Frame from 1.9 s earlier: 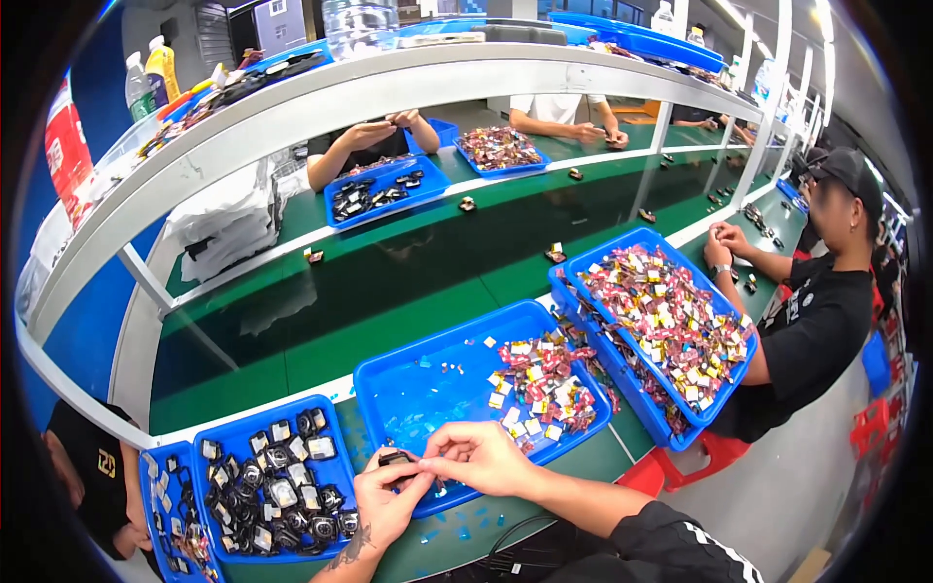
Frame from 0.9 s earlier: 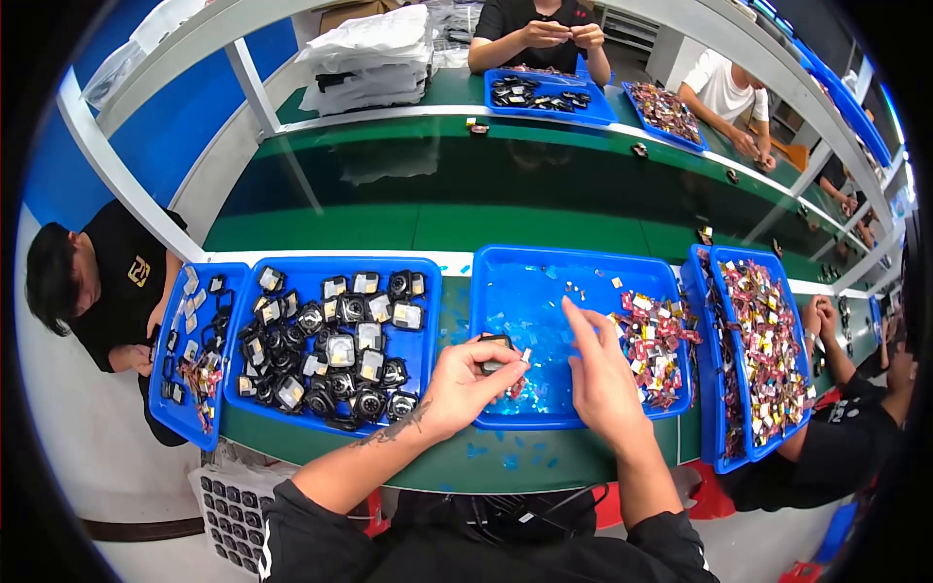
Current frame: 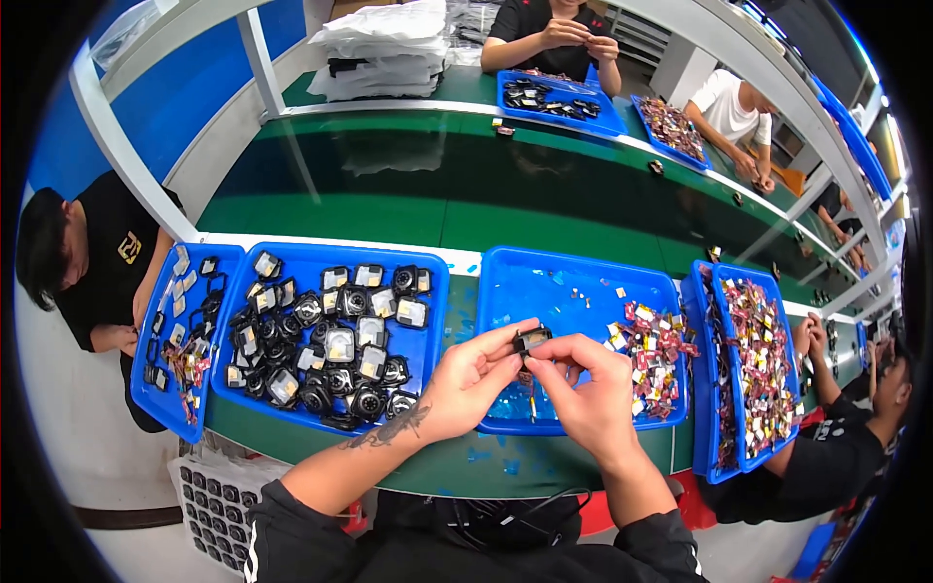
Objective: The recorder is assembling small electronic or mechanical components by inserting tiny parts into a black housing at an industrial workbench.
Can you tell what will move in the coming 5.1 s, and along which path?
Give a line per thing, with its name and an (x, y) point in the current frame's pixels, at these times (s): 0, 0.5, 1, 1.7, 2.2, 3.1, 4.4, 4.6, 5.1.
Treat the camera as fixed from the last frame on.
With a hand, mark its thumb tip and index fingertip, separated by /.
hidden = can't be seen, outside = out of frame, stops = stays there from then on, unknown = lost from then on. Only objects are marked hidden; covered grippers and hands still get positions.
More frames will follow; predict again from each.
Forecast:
black square housing: (534, 341) (548, 341) (550, 339) (570, 354) (550, 336) (545, 363) (518, 359) (567, 245) (634, 254)
red circuit board with wired battery: (528, 382) (544, 374) (547, 372) (562, 384) (564, 373) (560, 396) (523, 387) (563, 245) (631, 249)
left hand: (520, 361)/(536, 323) (523, 367)/(536, 328) (523, 368)/(534, 327) (520, 369)/(530, 329) (510, 352)/(520, 311) (523, 385)/(534, 371) (533, 378)/(536, 311) (413, 332)/(412, 307) (449, 355)/(451, 343)
right hand: (537, 360)/(542, 352) (538, 359)/(543, 354) (538, 362)/(542, 355) (537, 359)/(568, 350) (532, 373)/(547, 351) (554, 380)/(554, 378) (550, 357)/(562, 307) (571, 255)/(585, 221) (616, 230)/(619, 221)

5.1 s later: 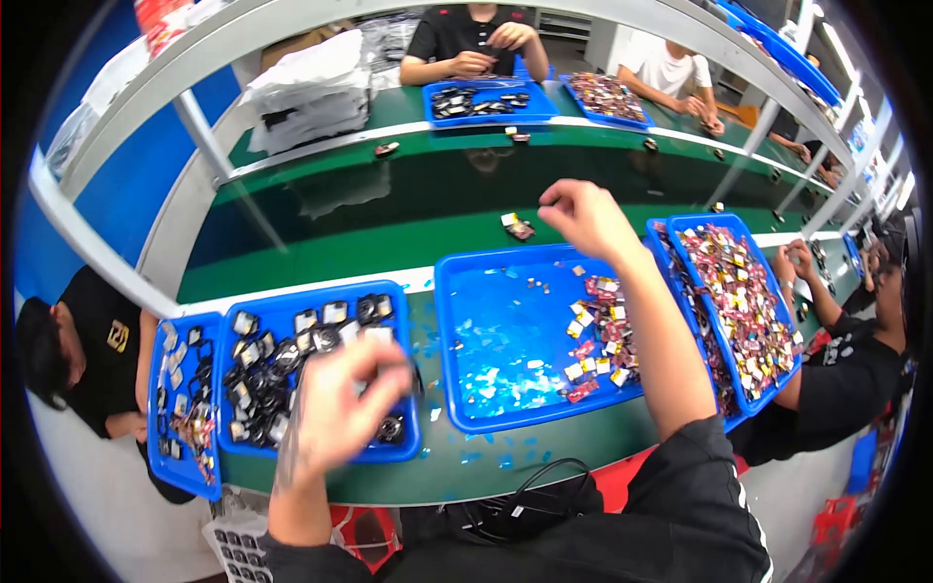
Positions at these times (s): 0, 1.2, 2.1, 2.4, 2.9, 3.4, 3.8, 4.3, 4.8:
black square housing: hidden (487, 362) (471, 366) (469, 370) (464, 363) (476, 370) (473, 366) (457, 377) (458, 359)
red circuit board with wired battery: hidden (518, 387) (485, 388) (484, 392) (487, 388) (496, 400) (500, 385) (486, 392) (529, 360)
left hand: (401, 378)/(399, 367) (511, 397)/(508, 380) (497, 390)/(498, 380) (495, 392)/(496, 386) (490, 382)/(499, 383) (488, 384)/(504, 389) (505, 389)/(509, 366) (489, 380)/(491, 377) (465, 366)/(444, 314)
right hand: (546, 215)/(548, 205) (524, 383)/(521, 376) (508, 376)/(507, 367) (504, 378)/(499, 371) (544, 340)/(540, 325) (510, 392)/(498, 366) (520, 377)/(519, 364) (545, 343)/(549, 339) (554, 343)/(546, 335)

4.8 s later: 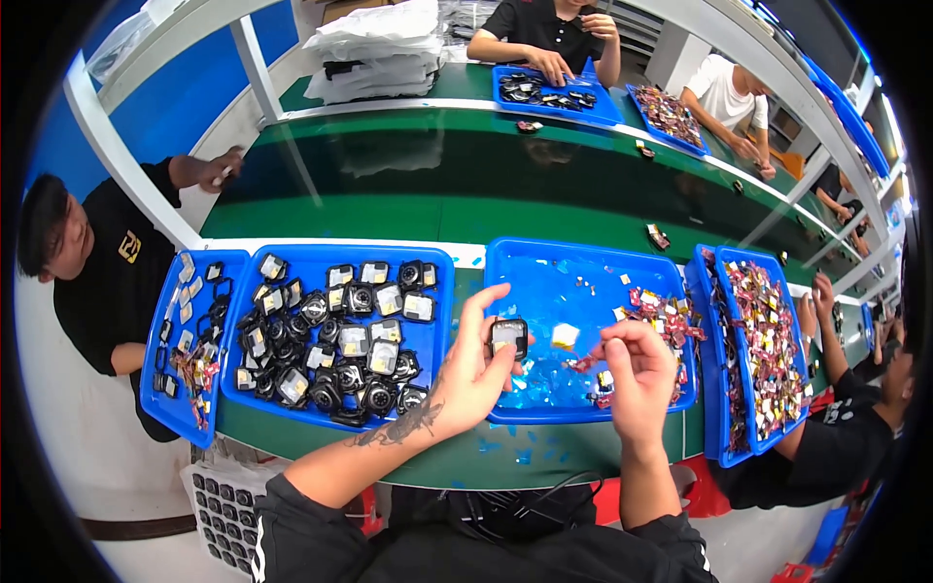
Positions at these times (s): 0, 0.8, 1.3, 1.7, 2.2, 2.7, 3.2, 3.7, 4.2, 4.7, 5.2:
black square housing: (507, 338) (522, 317) (544, 335) (541, 340) (543, 341) (548, 340) (537, 342) (533, 336) (539, 340) stops
red circuit board with wired battery: (580, 353) (543, 372) (541, 374) (537, 378) (549, 378) (553, 373) (548, 372) (523, 354) (524, 347) (514, 348) (515, 351)
left hand: (514, 347)/(503, 290) (514, 342)/(515, 299) (526, 361)/(538, 319) (530, 365)/(543, 322) (524, 349)/(540, 315) (534, 370)/(559, 343) (524, 372)/(536, 350) (532, 369)/(541, 346) (537, 360)/(515, 292) (532, 367)/(522, 306) (535, 371)/(518, 303)
right hand: (608, 341)/(602, 332) (558, 352)/(552, 333) (548, 357)/(550, 347) (545, 358)/(548, 352) (552, 351)/(576, 342) (566, 366)/(562, 355) (559, 363)/(570, 334) (549, 367)/(570, 334) (548, 362)/(569, 328) (555, 356)/(560, 322) (546, 354)/(555, 335)

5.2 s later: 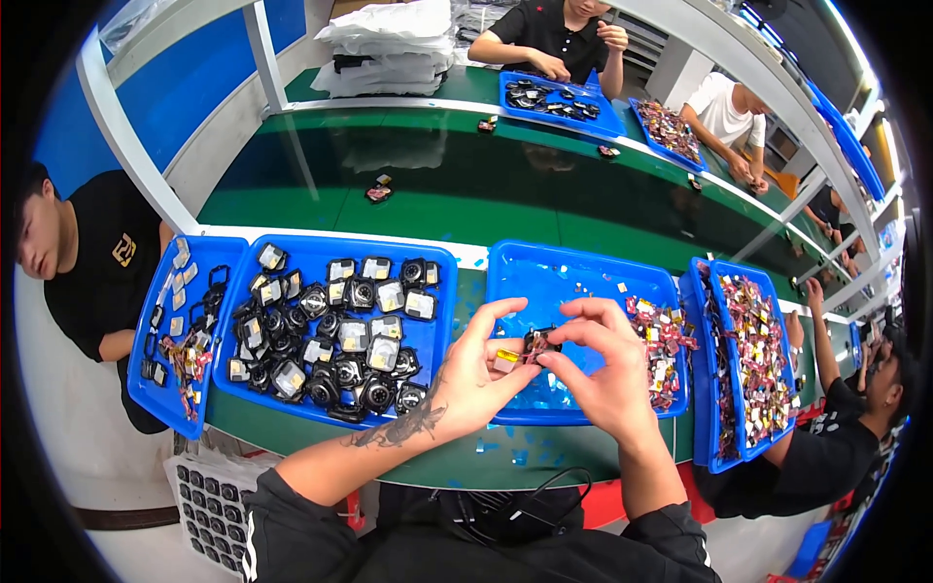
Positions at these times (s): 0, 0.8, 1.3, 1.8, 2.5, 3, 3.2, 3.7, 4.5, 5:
black square housing: (541, 345) (531, 323) (562, 222) (643, 222) stops
red circuit board with wired battery: (522, 351) (522, 330) (557, 217) (641, 217) stops
black square housing: hidden hidden (414, 317) (507, 318) (497, 319) (511, 325) (508, 328) stops
red circuit board with wired battery: hidden hidden hidden hidden (634, 332) (549, 362) (549, 359) (540, 367) (532, 357) (530, 348)
left hand: (536, 372)/(522, 306) (534, 357)/(526, 304) (411, 320)/(406, 303) (505, 331)/(502, 313) (512, 330)/(524, 304) (532, 363)/(535, 347) stops
right hand: (548, 356)/(559, 338) (537, 337)/(557, 314) (557, 227)/(576, 210) (526, 334)/(526, 323) (638, 338)/(641, 319) (550, 349)/(562, 339) (554, 345)/(557, 339) (541, 350)/(548, 345) (547, 338)/(551, 338) (569, 343)/(567, 322)

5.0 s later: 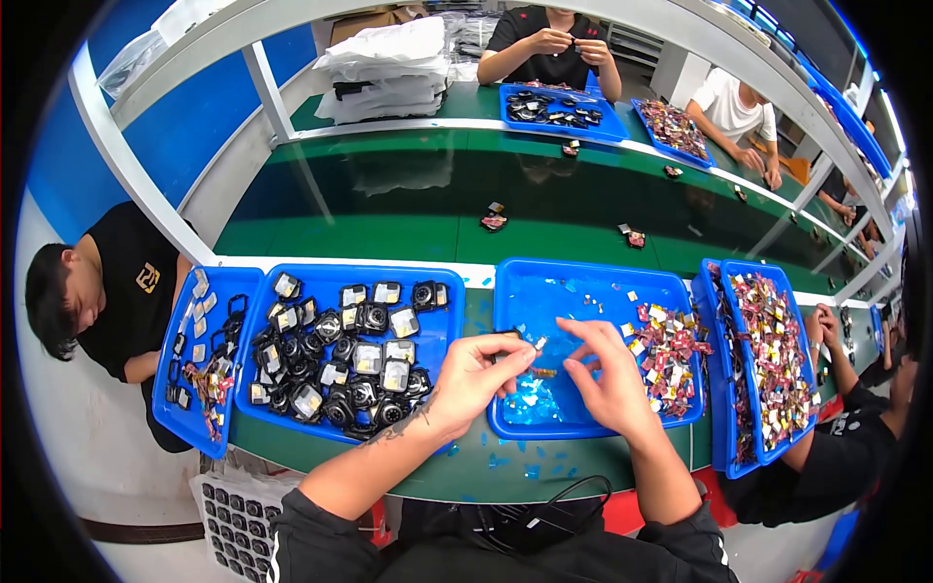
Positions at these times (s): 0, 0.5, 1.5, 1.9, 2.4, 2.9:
black square housing: (506, 344) (524, 336) (548, 355) (544, 359) (544, 362) (526, 331)
red circuit board with wired battery: (535, 364) (572, 388) (548, 387) (544, 389) (539, 396) (538, 366)
left hand: (528, 357)/(535, 358) (521, 350)/(513, 296) (535, 381)/(546, 342) (532, 384)/(544, 345) (535, 383)/(545, 347) (516, 343)/(517, 303)
right hand: (576, 356)/(573, 336) (566, 376)/(564, 366) (551, 373)/(551, 361) (551, 376)/(551, 364) (551, 375)/(563, 372) (550, 380)/(565, 363)

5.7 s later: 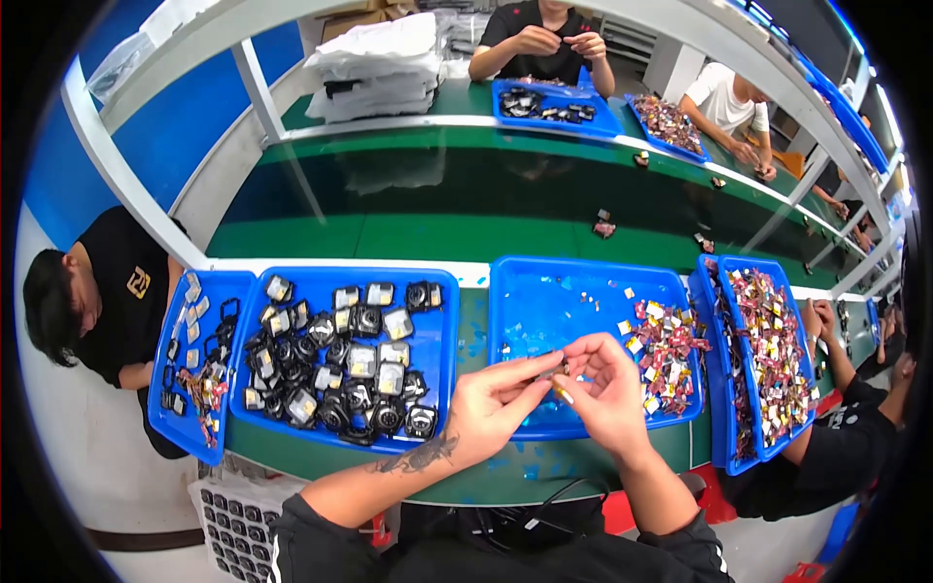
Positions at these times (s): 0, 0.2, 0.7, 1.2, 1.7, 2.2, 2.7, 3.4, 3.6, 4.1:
black square housing: (554, 370) (545, 351) (611, 247) stops
red circuit board with wired battery: (561, 386) (545, 367) (609, 242) stops
black square housing: hidden hidden hidden (464, 321) (501, 345) (521, 367) (517, 364) (523, 370) (526, 376) (520, 369)
red circuit board with wired battery: hidden hidden hidden (634, 345) (623, 361) (544, 388) (542, 412) (555, 388) (554, 396) (545, 409)
left hand: (542, 387)/(554, 354) (530, 377)/(542, 331) (412, 327)/(409, 307) (467, 314)/(465, 304) (525, 372)/(535, 364) (542, 398)/(546, 394) (540, 394)/(547, 383) (546, 409)/(545, 382) (546, 407)/(543, 391) (546, 411)/(545, 401)
right hand: (551, 381)/(565, 351) (559, 344)/(570, 317) (586, 233)/(592, 219) (633, 352)/(640, 335) (621, 366)/(625, 356) (580, 378)/(574, 364) (584, 367)/(586, 364) (565, 392)/(566, 389) (560, 391)/(565, 394) (552, 387)/(553, 396)

